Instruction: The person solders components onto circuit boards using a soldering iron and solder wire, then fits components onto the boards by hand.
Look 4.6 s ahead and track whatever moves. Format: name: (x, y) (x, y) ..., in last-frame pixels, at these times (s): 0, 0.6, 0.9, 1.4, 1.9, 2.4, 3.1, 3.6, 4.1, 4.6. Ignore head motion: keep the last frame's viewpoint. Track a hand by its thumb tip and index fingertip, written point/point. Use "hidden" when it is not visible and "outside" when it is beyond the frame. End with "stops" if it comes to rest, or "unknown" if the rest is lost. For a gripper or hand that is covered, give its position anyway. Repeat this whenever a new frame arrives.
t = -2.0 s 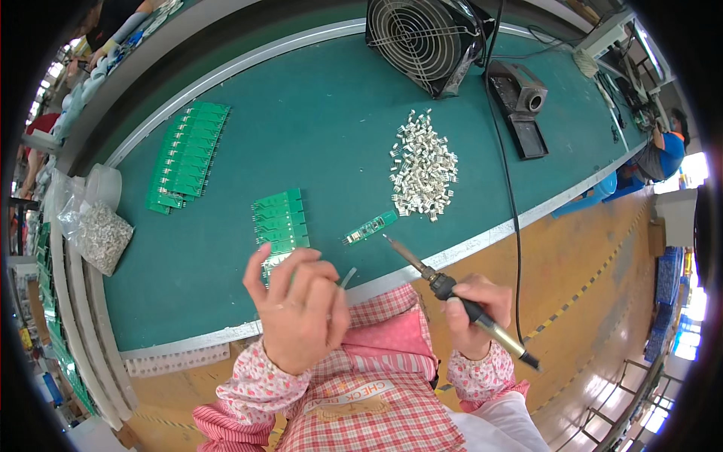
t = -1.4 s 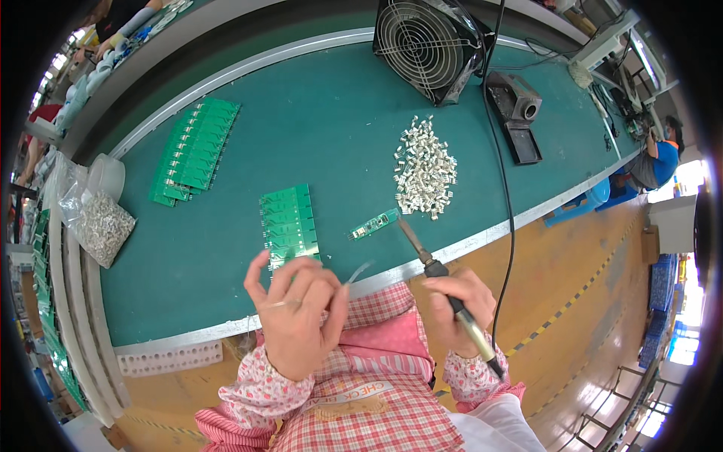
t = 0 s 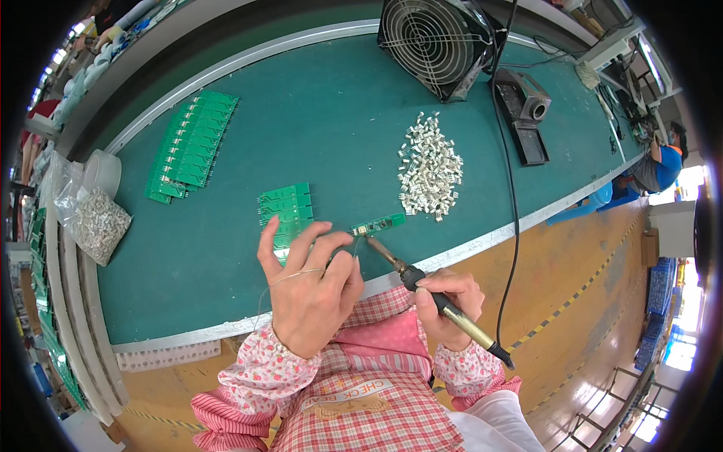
thin solder wire: (316, 269) (314, 230) (312, 227) (312, 226) (311, 225) (310, 225) (310, 226) (308, 227) (307, 228) (300, 264)
left hand: (348, 263)/(338, 279) (346, 243)/(346, 231) stops

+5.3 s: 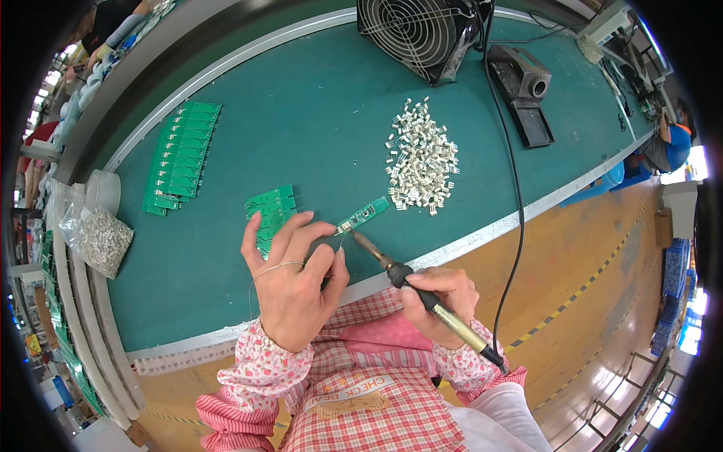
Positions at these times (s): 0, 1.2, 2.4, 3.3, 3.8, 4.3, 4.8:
soldering iron: (423, 295) (427, 304) (425, 304) (420, 304) (424, 301) (426, 301) (412, 309)
thin solder wire: (300, 263) (301, 262) (299, 237) (298, 239) (300, 243) stops
left hand: (331, 256)/(320, 274) (334, 255)/(325, 269) (336, 240)/(333, 234) (335, 241)/(332, 235) (336, 244)/(331, 237) stops
right hand: (392, 289)/(415, 276) (398, 296)/(417, 289) (399, 293)/(412, 288) (396, 293)/(407, 289) (397, 291)/(411, 284) (401, 291)/(415, 285) (389, 295)/(400, 288)

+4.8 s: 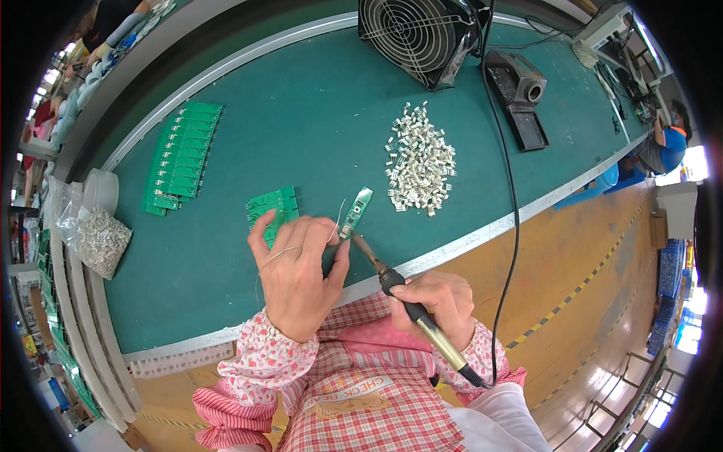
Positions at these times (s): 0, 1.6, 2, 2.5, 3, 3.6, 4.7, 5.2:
soldering iron: (412, 307) (443, 276) (435, 279) (431, 285) (427, 291) (423, 296) (420, 299) (446, 291)
thin solder wire: (300, 247) (302, 267) (302, 265) (306, 262) (308, 258) (299, 242) stops
left hand: (337, 245)/(331, 241) (332, 263)/(326, 271) (331, 260)/(326, 268) (334, 257)/(327, 268) (340, 255)/(335, 263) (335, 243)/(333, 229) stops
right hand: (389, 294)/(401, 286) (419, 272)/(432, 259) (411, 275)/(427, 260) (408, 277)/(423, 264) (403, 284)/(417, 273) (401, 287)/(412, 279) (412, 290)/(404, 285) (425, 286)/(431, 276)

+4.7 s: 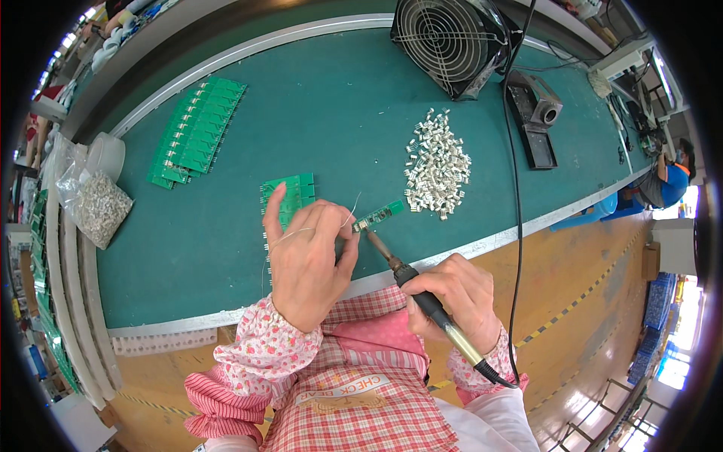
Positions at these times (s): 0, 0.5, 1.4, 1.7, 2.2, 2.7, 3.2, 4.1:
soldering iron: (425, 299) (451, 294) (434, 294) (441, 296) (578, 169) (484, 269) (453, 268) (451, 269)
thin solder wire: (312, 228) (311, 227) (310, 226) (311, 227) (304, 239) (308, 261) (313, 255) (316, 251)
left hand: (345, 234)/(345, 224) (345, 234)/(347, 222) (344, 236)/(344, 225) (345, 234)/(347, 221) (347, 241)/(343, 233) (345, 251)/(335, 265) stops
right hand: (417, 291)/(412, 284) (430, 288)/(439, 278) (412, 286)/(424, 278) (418, 288)/(429, 281) (566, 145)/(575, 133) (465, 259)/(471, 252) (429, 262)/(439, 253) (426, 265)/(435, 254)

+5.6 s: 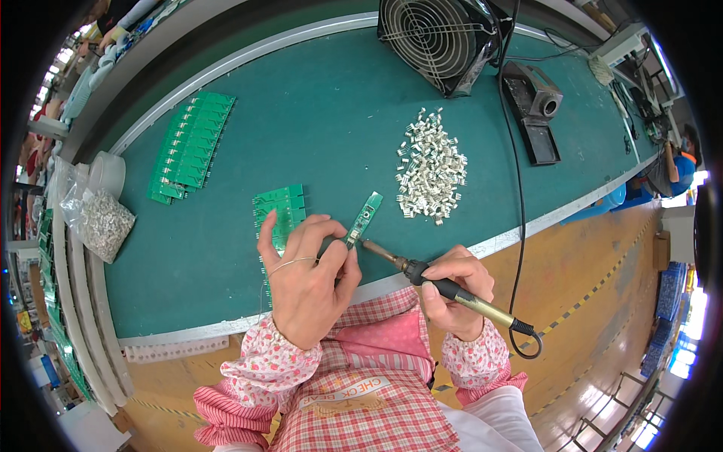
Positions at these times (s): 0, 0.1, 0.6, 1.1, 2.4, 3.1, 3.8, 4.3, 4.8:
soldering iron: (442, 286) (439, 287) (450, 297) (483, 276) (447, 291) (442, 290) (434, 294) (440, 291) (451, 288)
thin solder wire: (311, 259) (311, 259) (310, 260) (309, 252) (297, 246) (305, 255) (312, 249) (308, 251) (294, 244)
left hand: (344, 255)/(333, 270) (344, 254)/(333, 271) (346, 256)/(337, 267) (345, 252)/(336, 261) (334, 249)/(332, 238) (337, 255)/(330, 265) (344, 252)/(339, 256) (342, 253)/(337, 261) (338, 247)/(329, 241)
right hand: (416, 283)/(429, 271) (415, 284)/(426, 275) (427, 290)/(435, 285) (459, 268)/(471, 260) (424, 282)/(438, 271) (418, 282)/(434, 273) (413, 284)/(430, 277) (420, 282)/(433, 274) (435, 281)/(448, 269)

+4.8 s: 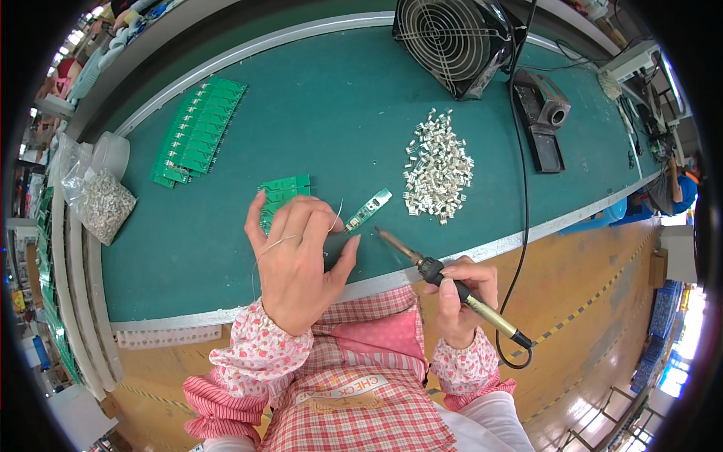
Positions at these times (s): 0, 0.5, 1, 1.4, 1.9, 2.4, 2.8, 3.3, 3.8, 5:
soldering iron: (454, 287) (437, 292) (432, 291) (431, 294) (485, 284) (595, 225) (604, 182) (566, 129) stops
thin solder wire: (298, 235) (301, 232) (301, 232) (301, 233) (300, 233) (257, 259) (235, 286) (239, 288) stops
right hand: (437, 280)/(450, 269) (415, 288)/(429, 274) (411, 287)/(423, 275) (411, 290)/(420, 278) (470, 280)/(481, 266) (589, 217)/(588, 210) (594, 166)/(594, 163) (569, 159)/(555, 150) (409, 211)/(404, 194) (405, 221)/(410, 214)

